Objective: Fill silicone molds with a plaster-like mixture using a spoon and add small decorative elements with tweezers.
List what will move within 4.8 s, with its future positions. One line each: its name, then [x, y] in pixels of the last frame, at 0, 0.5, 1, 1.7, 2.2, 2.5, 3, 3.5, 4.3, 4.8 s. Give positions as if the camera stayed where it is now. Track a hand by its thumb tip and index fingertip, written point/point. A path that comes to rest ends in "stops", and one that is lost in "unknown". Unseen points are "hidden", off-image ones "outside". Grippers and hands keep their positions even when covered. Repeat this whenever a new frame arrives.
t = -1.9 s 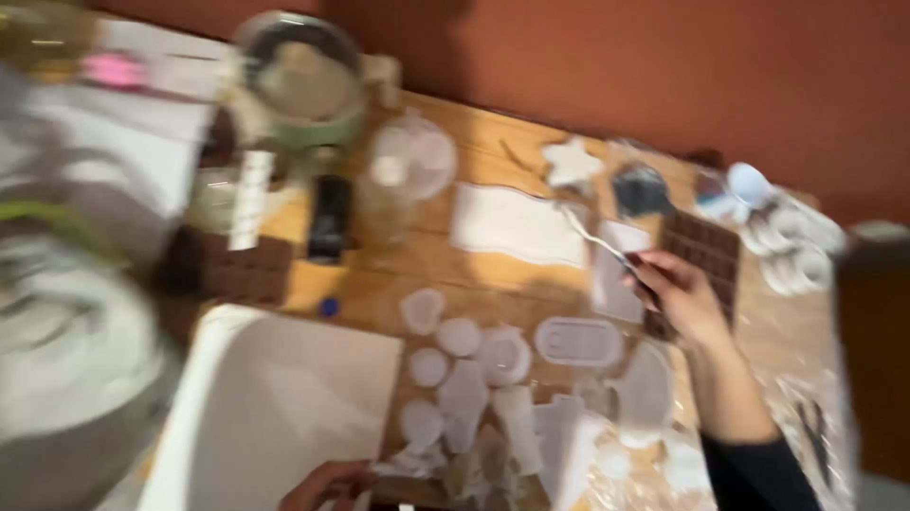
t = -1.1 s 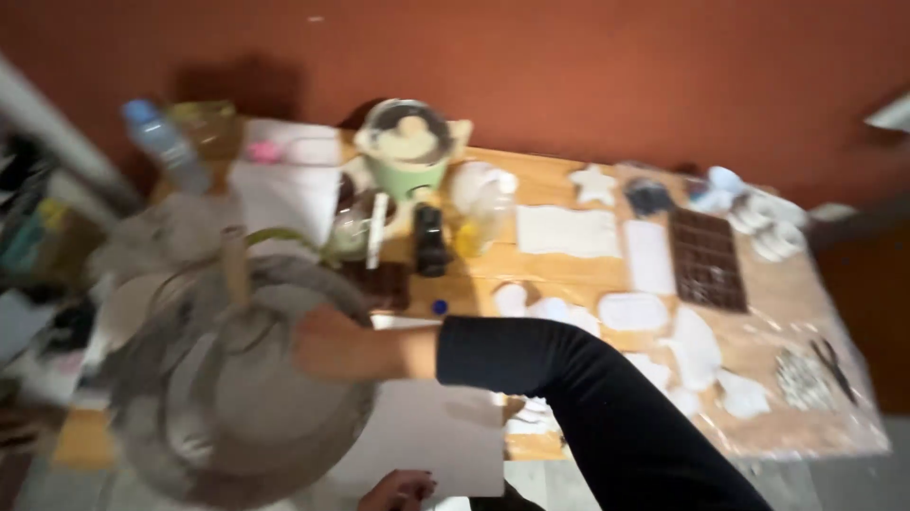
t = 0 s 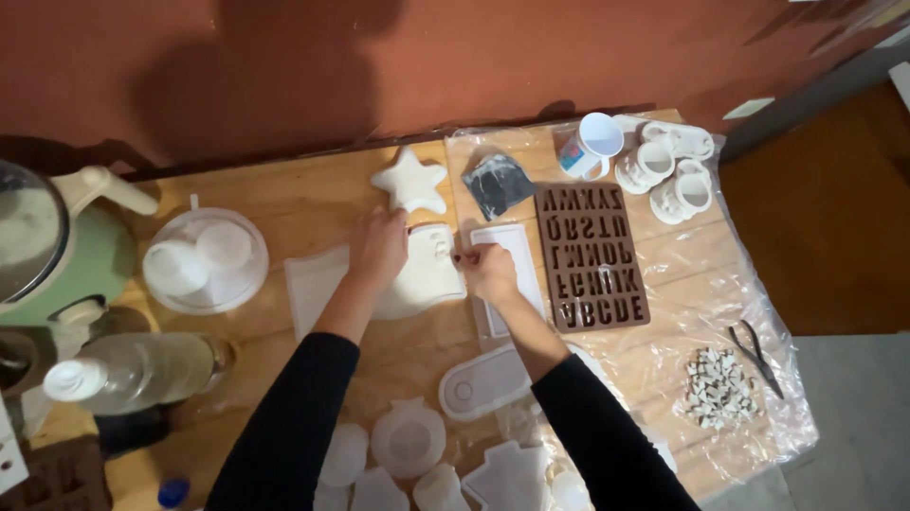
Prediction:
wavy rectangular silicone mold: [384, 278] [377, 276] [375, 283] [362, 282] [358, 280] [357, 280] [357, 280] [361, 277] [348, 277] [356, 265]
left hand: [404, 227]/[402, 226] [383, 230]/[381, 223] [333, 373]/[329, 352] [293, 414]/[286, 394] [290, 413]/[285, 395] [289, 416]/[285, 396] [287, 415]/[282, 396] [286, 413]/[281, 395] [276, 420]/[273, 402] [261, 452]/[254, 423]
right hand: [460, 257]/[466, 259] [467, 244]/[474, 245] [463, 234]/[472, 237] [451, 222]/[459, 222] [446, 224]/[458, 227] [466, 215]/[470, 218] [466, 215]/[467, 214] [461, 262]/[470, 263] [474, 264]/[477, 266] [352, 210]/[346, 211]

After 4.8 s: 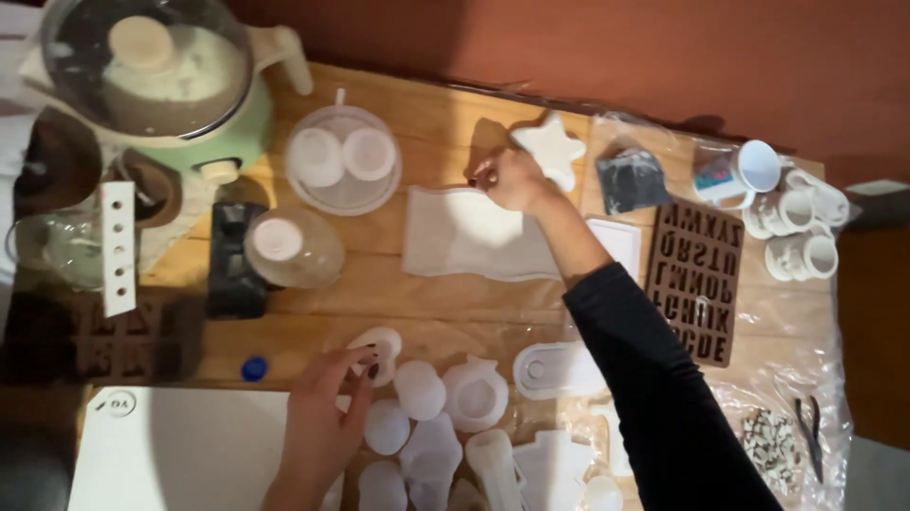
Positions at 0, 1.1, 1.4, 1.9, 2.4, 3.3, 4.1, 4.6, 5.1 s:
wavy rectangular silicone mold: [481, 234] [474, 233] [474, 233] [480, 245] [462, 232] stops
oval silicone tray mold: [559, 370] [559, 370] [559, 370] [559, 370] [559, 370] [539, 369] hidden outside outside
left hand: [369, 383]/[369, 354] [354, 374]/[353, 351] [378, 292]/[376, 280] [396, 280]/[392, 278] [355, 420]/[347, 411] outside unknown
right hand: [483, 179]/[475, 178] [465, 142]/[461, 146] [548, 293]/[542, 292] [514, 287]/[513, 302] [628, 399]/[621, 402] [563, 378]/[556, 396] unknown

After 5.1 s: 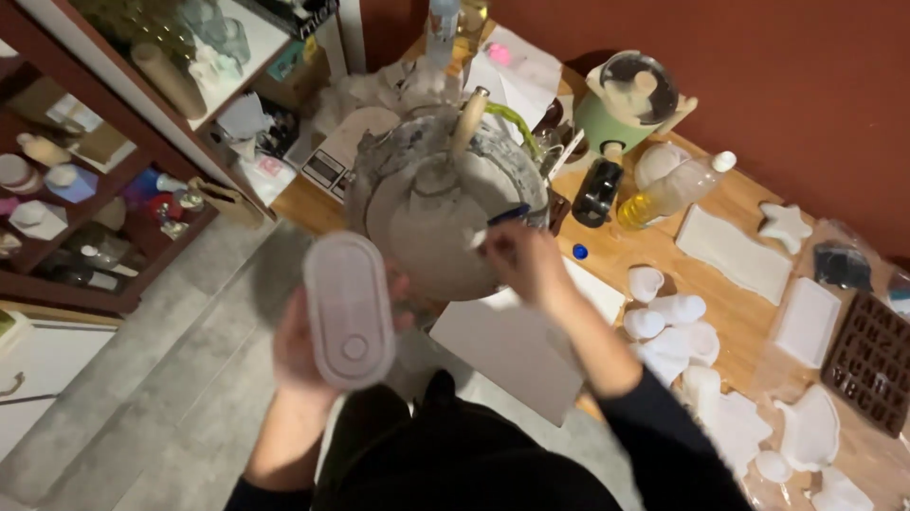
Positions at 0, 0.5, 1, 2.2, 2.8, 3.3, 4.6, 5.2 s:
metal spoon with dark handle: [498, 221] hidden hidden hidden [503, 194] [460, 258] [533, 173] [537, 149]
oval silicone tray mold: [348, 309] [315, 138] [350, 112] [361, 120] [364, 126] [371, 113] [495, 169] [481, 150]
left hand: [300, 291]/[365, 256] [283, 105]/[346, 108] [330, 87]/[388, 100] [340, 89]/[389, 102] [342, 93]/[391, 107] [347, 80]/[397, 92] [484, 132]/[520, 149] [472, 112]/[513, 131]
right hand: [489, 253]/[487, 245] [492, 225]/[496, 228] [508, 225]/[512, 224] [481, 269]/[484, 270] [503, 217]/[509, 214] [470, 256]/[475, 258] [546, 209]/[552, 193] [554, 182]/[560, 160]

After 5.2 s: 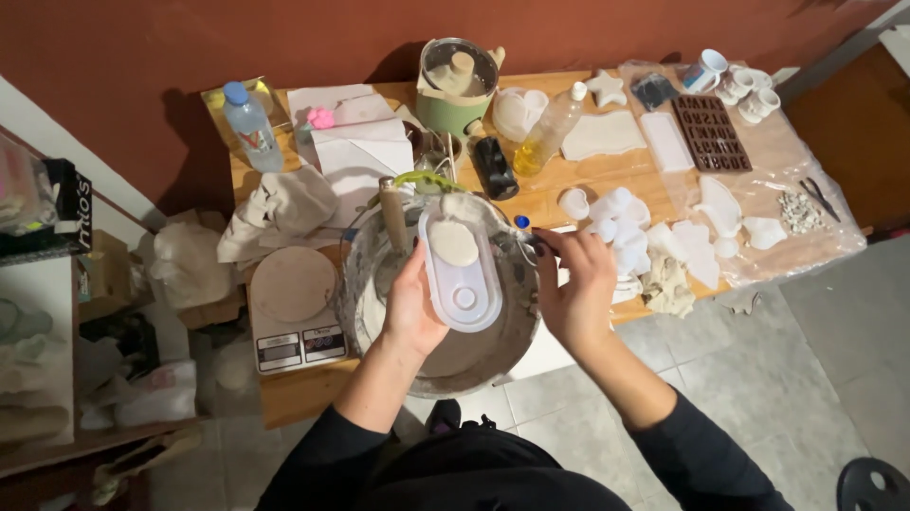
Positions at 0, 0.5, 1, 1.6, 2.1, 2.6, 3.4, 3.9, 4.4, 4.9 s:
metal spoon with dark handle: [506, 231] [500, 236] [479, 280] [459, 309] [444, 312] [525, 277] [504, 260] [513, 256] [511, 267] [490, 278]
oval silicone tray mold: [459, 264] [427, 265] [374, 268] [344, 284] [341, 274] [379, 253] [466, 247] [461, 242] [455, 254] [439, 238]
left hand: [419, 237]/[462, 224] [392, 238]/[430, 224] [334, 257]/[369, 237] [298, 270]/[338, 242] [298, 264]/[334, 236] [343, 241]/[373, 221] [415, 222]/[458, 202] [418, 220]/[466, 200] [411, 235]/[442, 216] [393, 219]/[435, 200]
right hand: [545, 249]/[539, 230] [544, 252]/[532, 248] [493, 278]/[490, 276] [463, 307]/[463, 304] [468, 304]/[466, 300] [568, 271]/[558, 269] [564, 291]/[560, 275] [576, 283]/[571, 268] [560, 286]/[559, 270] [554, 303]/[549, 288]

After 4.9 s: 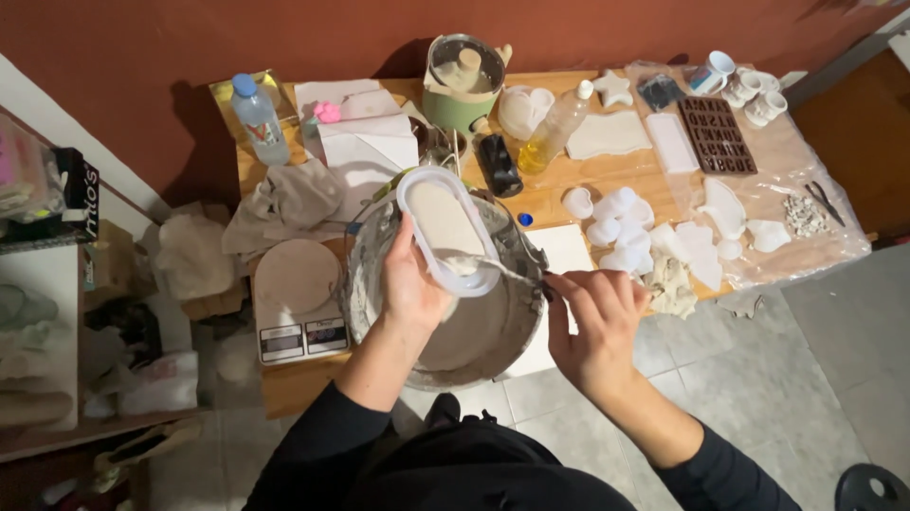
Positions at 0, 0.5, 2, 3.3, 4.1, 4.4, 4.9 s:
metal spoon with dark handle: [498, 267] [507, 259] [521, 249] [478, 309] [542, 257] [528, 259] [525, 272]
oval silicone tray mold: [448, 231] [450, 231] [382, 241] [350, 242] [477, 252] [470, 251] [468, 245]
left hand: [403, 213]/[444, 195] [404, 209]/[446, 189] [344, 223]/[385, 198] [302, 230]/[341, 202] [422, 221]/[473, 203] [409, 216]/[468, 197] [412, 218]/[456, 205]
right hand: [560, 291]/[556, 276] [562, 294]/[557, 280] [556, 254]/[550, 242] [517, 311]/[508, 305] [585, 251]/[574, 242] [572, 255]/[562, 241] [583, 305]/[562, 283]

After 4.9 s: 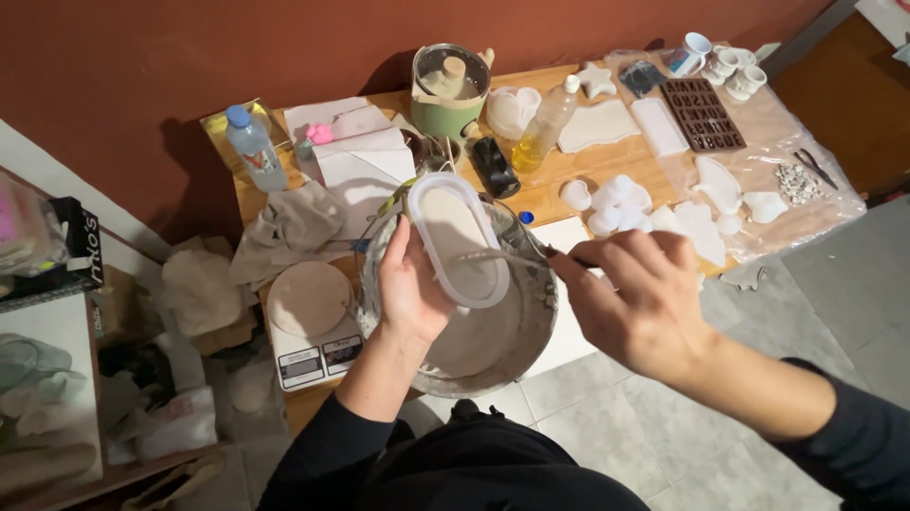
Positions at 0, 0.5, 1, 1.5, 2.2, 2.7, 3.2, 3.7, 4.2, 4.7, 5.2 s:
metal spoon with dark handle: [515, 257] [505, 259] [503, 251] [504, 249] [514, 196] [510, 186] [506, 179] [523, 191] [465, 278] [464, 324] [515, 299]
oval silicone tray mold: [458, 240] [451, 240] [451, 231] [448, 229] [440, 179] [441, 182] [455, 188] [417, 233] [349, 297] [344, 290] [365, 267]
left hand: [400, 218]/[442, 202] [394, 216]/[444, 194] [389, 214]/[438, 192] [384, 212]/[428, 188] [366, 179]/[405, 142] [369, 182]/[411, 143] [383, 189]/[423, 156] [350, 223]/[390, 193] [285, 293]/[333, 249] [285, 288]/[328, 245] [319, 262]/[351, 234]
right hand: [574, 282]/[551, 263] [557, 268]/[551, 260] [557, 270]/[544, 259] [559, 267]/[544, 253] [587, 214]/[573, 198] [572, 210]/[563, 199] [562, 191]/[550, 177] [578, 202]/[566, 191] [479, 279]/[480, 274] [471, 324]/[471, 322] [551, 297]/[540, 290]

